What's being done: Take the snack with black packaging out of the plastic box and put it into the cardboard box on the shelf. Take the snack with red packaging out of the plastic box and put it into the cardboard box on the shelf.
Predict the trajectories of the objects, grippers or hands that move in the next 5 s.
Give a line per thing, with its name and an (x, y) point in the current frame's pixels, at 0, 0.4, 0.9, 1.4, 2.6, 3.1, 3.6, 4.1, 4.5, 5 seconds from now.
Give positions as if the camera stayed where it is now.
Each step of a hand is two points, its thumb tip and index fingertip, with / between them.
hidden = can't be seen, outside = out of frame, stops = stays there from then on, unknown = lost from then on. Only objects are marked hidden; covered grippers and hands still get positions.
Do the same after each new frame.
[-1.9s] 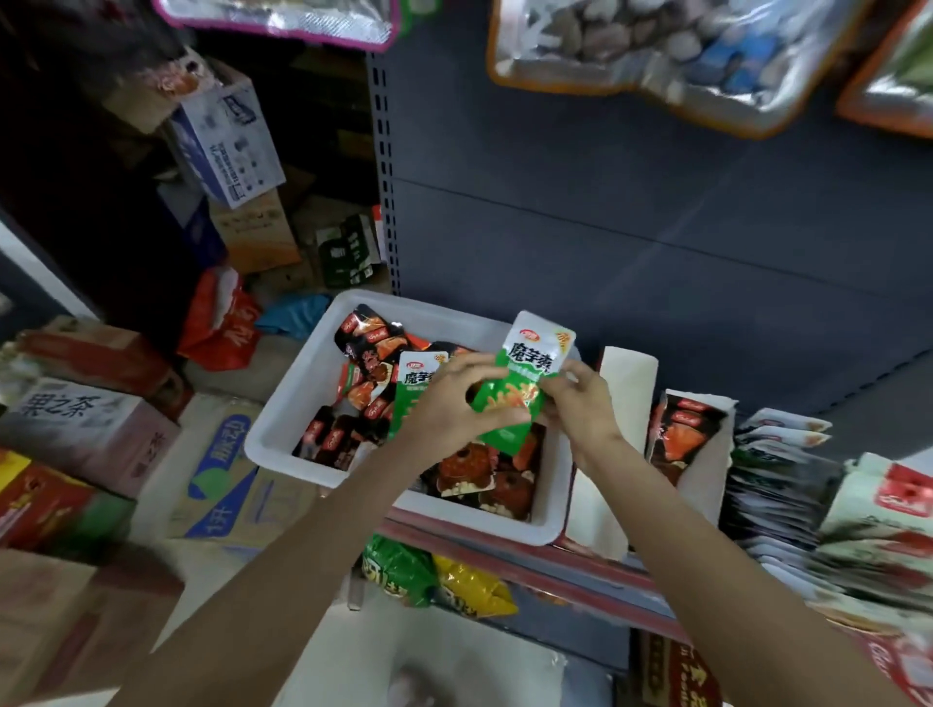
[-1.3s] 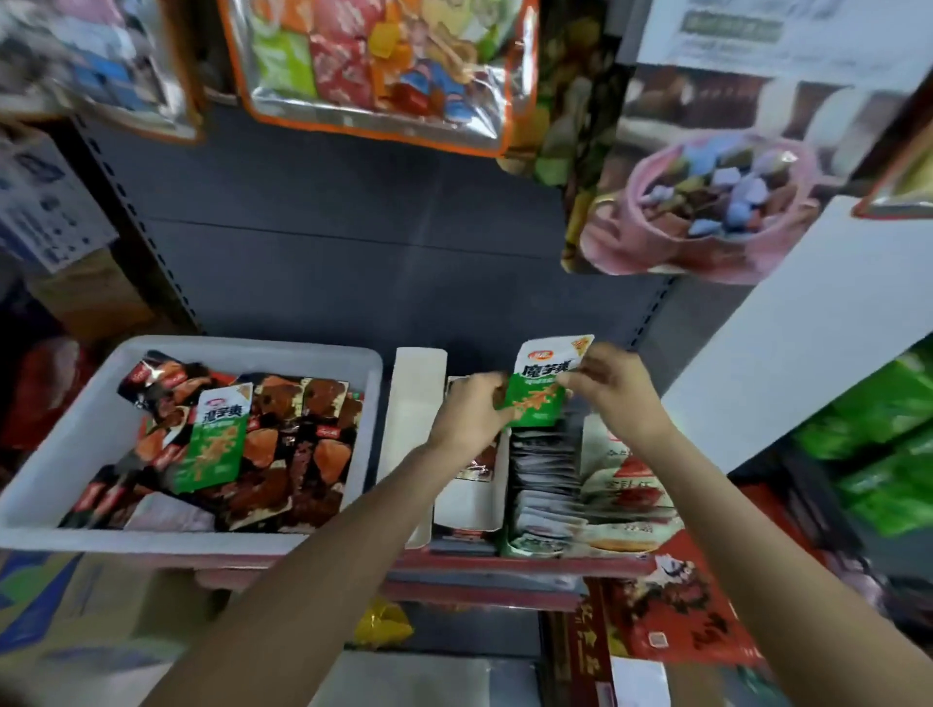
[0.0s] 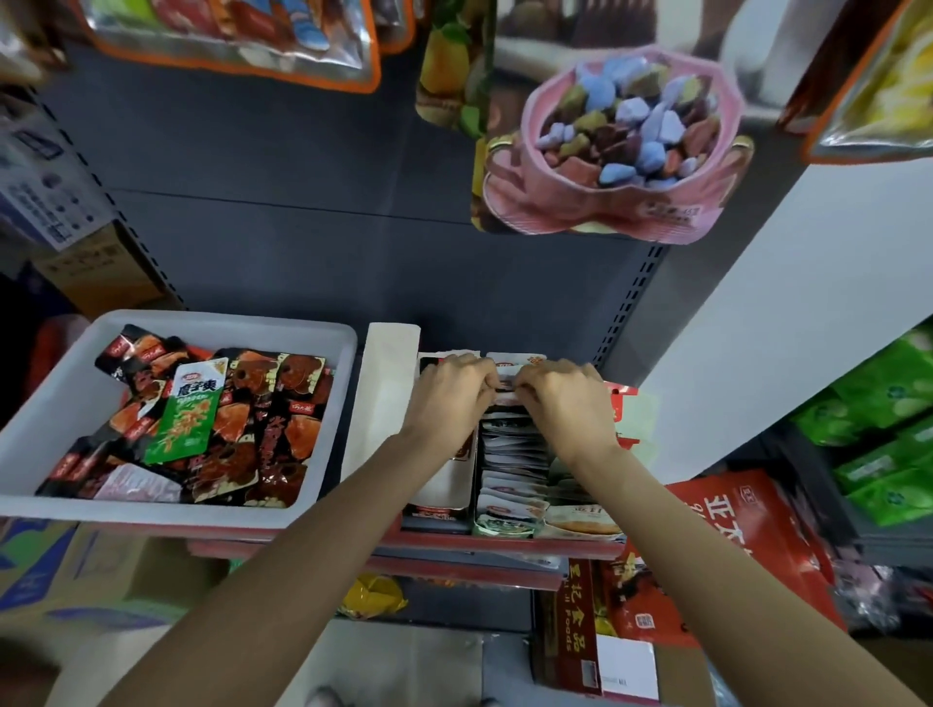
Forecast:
green and white snack packet: (187, 411) (187, 411) (198, 390) (180, 389) (518, 380) (519, 393) (506, 383) hidden hidden hidden
black and orange snack packet: (227, 445) (227, 445) (227, 445) (227, 445) (227, 445) (227, 445) (227, 445) (234, 438) (249, 397) (430, 370)
left hand: (489, 387)/(493, 381) (279, 394)/(281, 379) (201, 426)/(185, 393) (154, 409)/(147, 405) (492, 366)/(490, 366) (498, 386)/(501, 388) (304, 415)/(307, 401) (221, 465)/(213, 400) (217, 430)/(224, 390) (389, 415)/(385, 409)
right hand: (528, 396)/(523, 398) (333, 388)/(336, 359) (232, 427)/(247, 396) (207, 412)/(231, 398) (544, 360)/(553, 355) (548, 389)/(527, 390) (359, 400)/(355, 379) (274, 475)/(272, 380) (266, 372)/(269, 374) (438, 334)/(449, 330)

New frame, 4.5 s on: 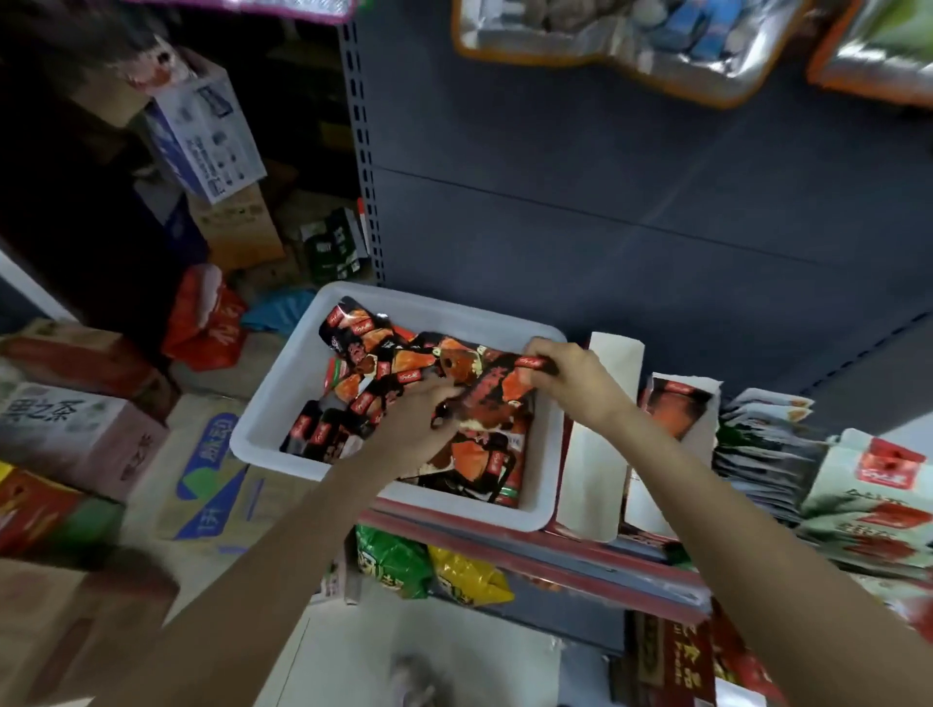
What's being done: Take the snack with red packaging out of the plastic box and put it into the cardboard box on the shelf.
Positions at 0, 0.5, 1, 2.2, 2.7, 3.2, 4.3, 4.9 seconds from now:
black and orange snack packet: (493, 392) (699, 398) (709, 397) (655, 437) (673, 424) (673, 424) hidden hidden
black and orange snack packet: hidden (416, 420) (416, 420) (416, 420) (416, 420) (422, 424) (691, 408) (697, 419)
left hand: (461, 419)/(461, 379) (637, 434)/(643, 430) (675, 443)/(664, 427) (647, 451)/(630, 411) (540, 401)/(544, 386) (426, 454)/(420, 386) (658, 416)/(672, 338) (629, 434)/(644, 389)
right hand: (522, 372)/(525, 375) (737, 366)/(743, 363) (753, 370)/(757, 366) (697, 417)/(676, 404) (602, 407)/(595, 373) (437, 475)/(451, 403) (709, 366)/(717, 338) (711, 380)/(719, 369)

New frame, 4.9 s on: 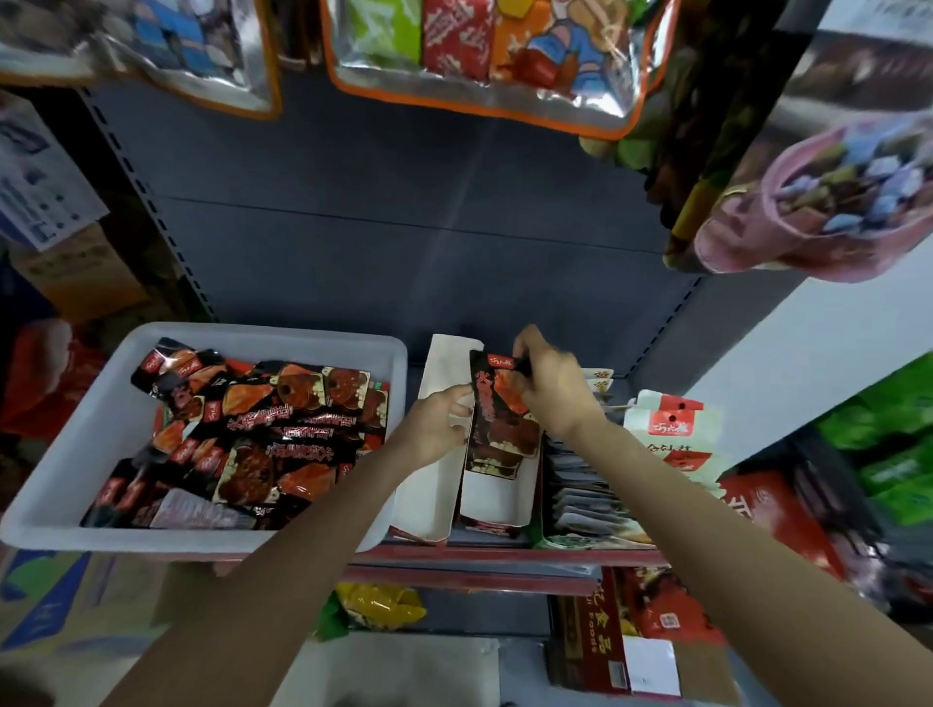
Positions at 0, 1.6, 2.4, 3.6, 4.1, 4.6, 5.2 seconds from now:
black and orange snack packet: (503, 408) (490, 433) hidden hidden hidden hidden hidden
black and orange snack packet: (284, 478) (274, 495) (488, 385) (492, 443) (471, 438) stops
black and orange snack packet: (267, 396) (267, 396) (267, 396) (267, 396) (267, 396) (264, 401) (423, 391)
left hand: (462, 432)/(476, 385) (244, 470)/(226, 427) (425, 409)/(432, 395) (431, 415)/(438, 395) (246, 427)/(254, 392) (211, 402)/(210, 403) (400, 363)/(389, 346)
right hand: (514, 368)/(518, 357) (315, 470)/(304, 446) (534, 356)/(524, 349) (510, 408)/(494, 378) (310, 425)/(320, 378) (297, 421)/(307, 393) (428, 366)/(434, 368)

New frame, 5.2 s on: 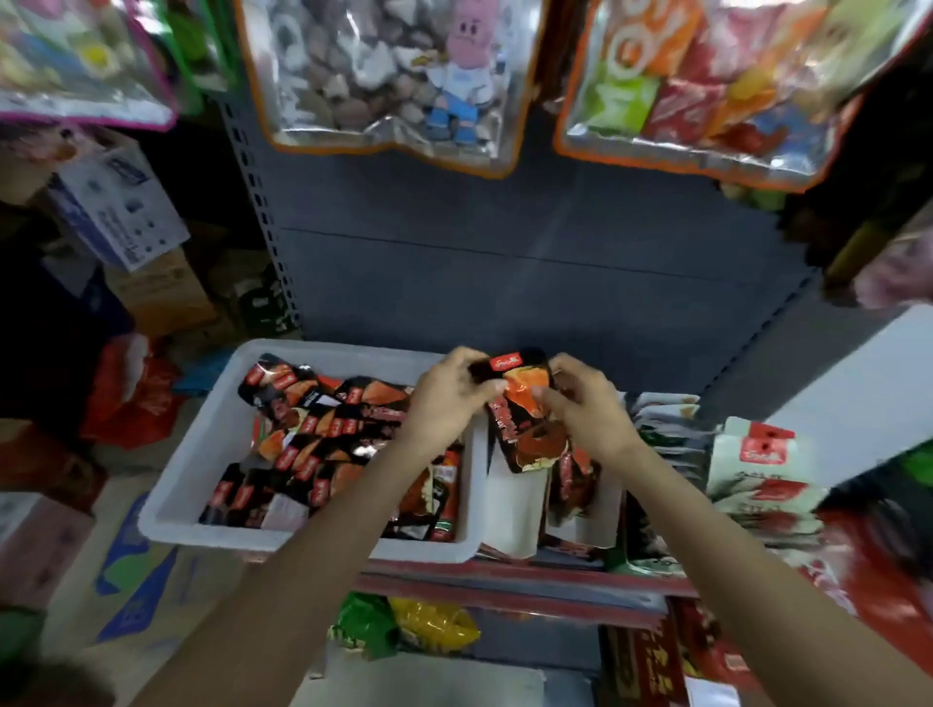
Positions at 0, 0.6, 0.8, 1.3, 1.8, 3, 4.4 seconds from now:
black and orange snack packet: (522, 410) (584, 459) (577, 459) (578, 457) (578, 457) (584, 457) hidden
black and orange snack packet: (376, 396) (376, 396) (376, 396) (376, 396) (376, 396) (400, 404) (584, 459)
left hand: (504, 383)/(492, 366) (542, 458)/(547, 421) (544, 457)/(547, 421) (548, 463)/(552, 426) (550, 468)/(555, 430) (338, 446)/(331, 427) (541, 455)/(554, 426)
right hand: (531, 386)/(538, 388) (597, 455)/(592, 444) (587, 452)/(579, 431) (607, 432)/(592, 410) (608, 436)/(592, 407) (393, 449)/(408, 401) (604, 429)/(599, 411)

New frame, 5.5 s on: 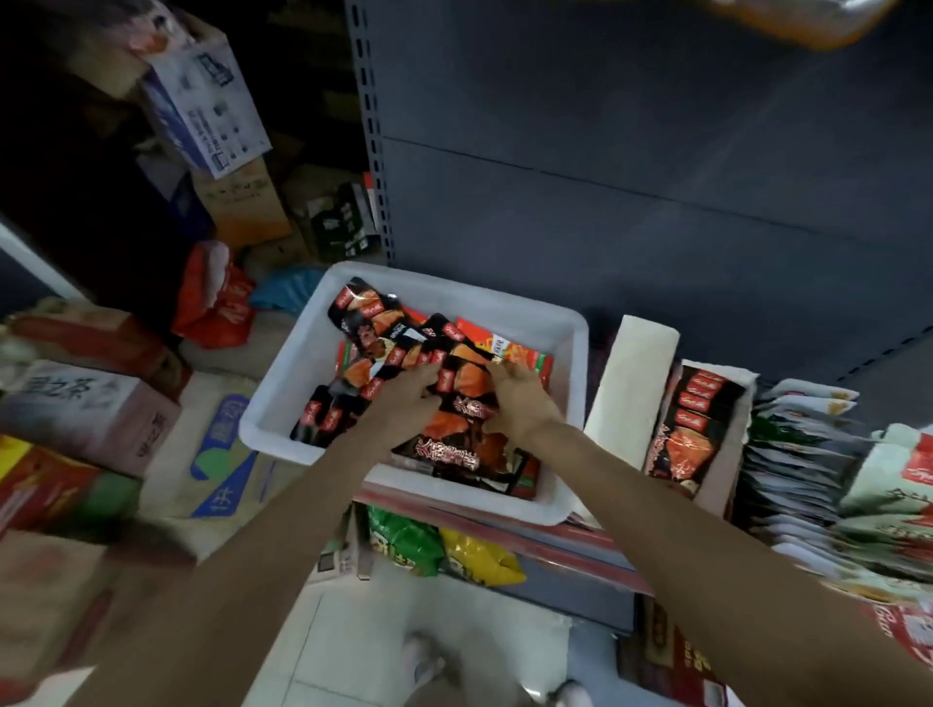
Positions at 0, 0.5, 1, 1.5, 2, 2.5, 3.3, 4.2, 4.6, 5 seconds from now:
black and orange snack packet: (469, 385) (521, 386) (737, 407) (693, 459) (684, 465) (684, 465) (684, 465) hidden hidden hidden
black and orange snack packet: (459, 440) (459, 440) (459, 440) (459, 440) (459, 440) (450, 427) (504, 381) (705, 453) (692, 472) (681, 481)
right hand: (485, 424)/(492, 361) (505, 393)/(511, 366) (741, 398)/(750, 371) (712, 436)/(693, 399) (676, 420)/(668, 396) (476, 422)/(490, 358) (513, 393)/(516, 379) (723, 419)/(714, 398) (692, 412)/(679, 385) (475, 438)/(484, 377)

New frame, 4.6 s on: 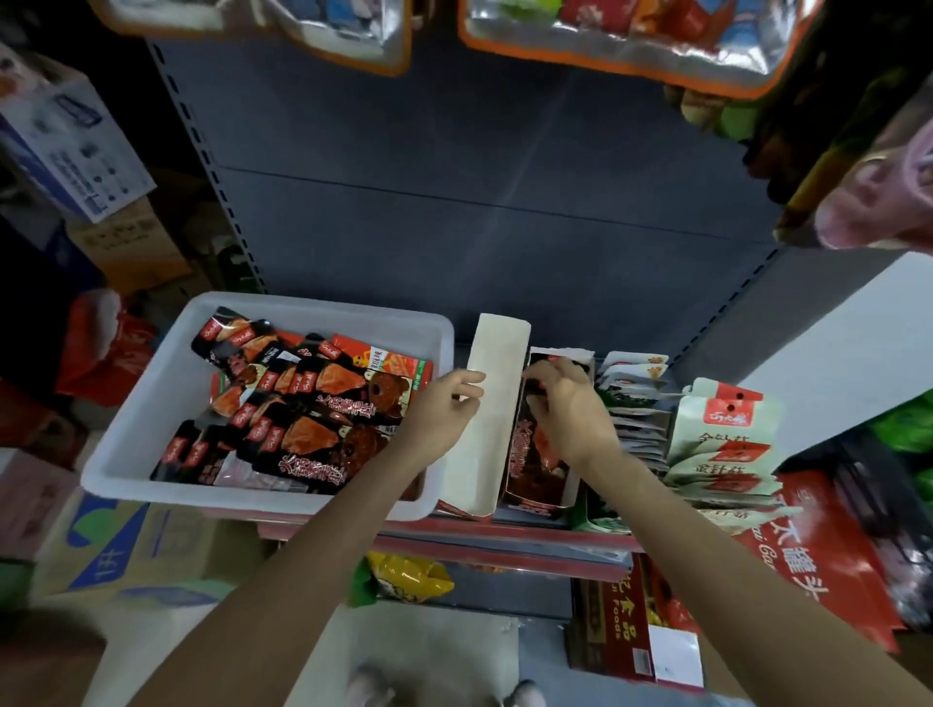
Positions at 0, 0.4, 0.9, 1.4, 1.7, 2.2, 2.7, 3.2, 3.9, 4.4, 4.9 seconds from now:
black and orange snack packet: (321, 449) (317, 442) (324, 418) (477, 390) (542, 404) (546, 443) (540, 451) (540, 451) (540, 451) hidden hidden
black and orange snack packet: hidden hidden hidden (296, 438) (296, 438) (296, 438) (296, 438) (311, 434) (453, 377) (546, 401) (540, 447)
right hand: (536, 393)/(526, 370) (341, 449)/(349, 388) (347, 424)/(359, 406) (504, 397)/(511, 392) (556, 375)/(551, 358) (577, 396)/(559, 394) (467, 396)/(462, 373) (325, 469)/(332, 398) (472, 389)/(481, 383) (577, 386)/(574, 368) (561, 413)/(543, 393)

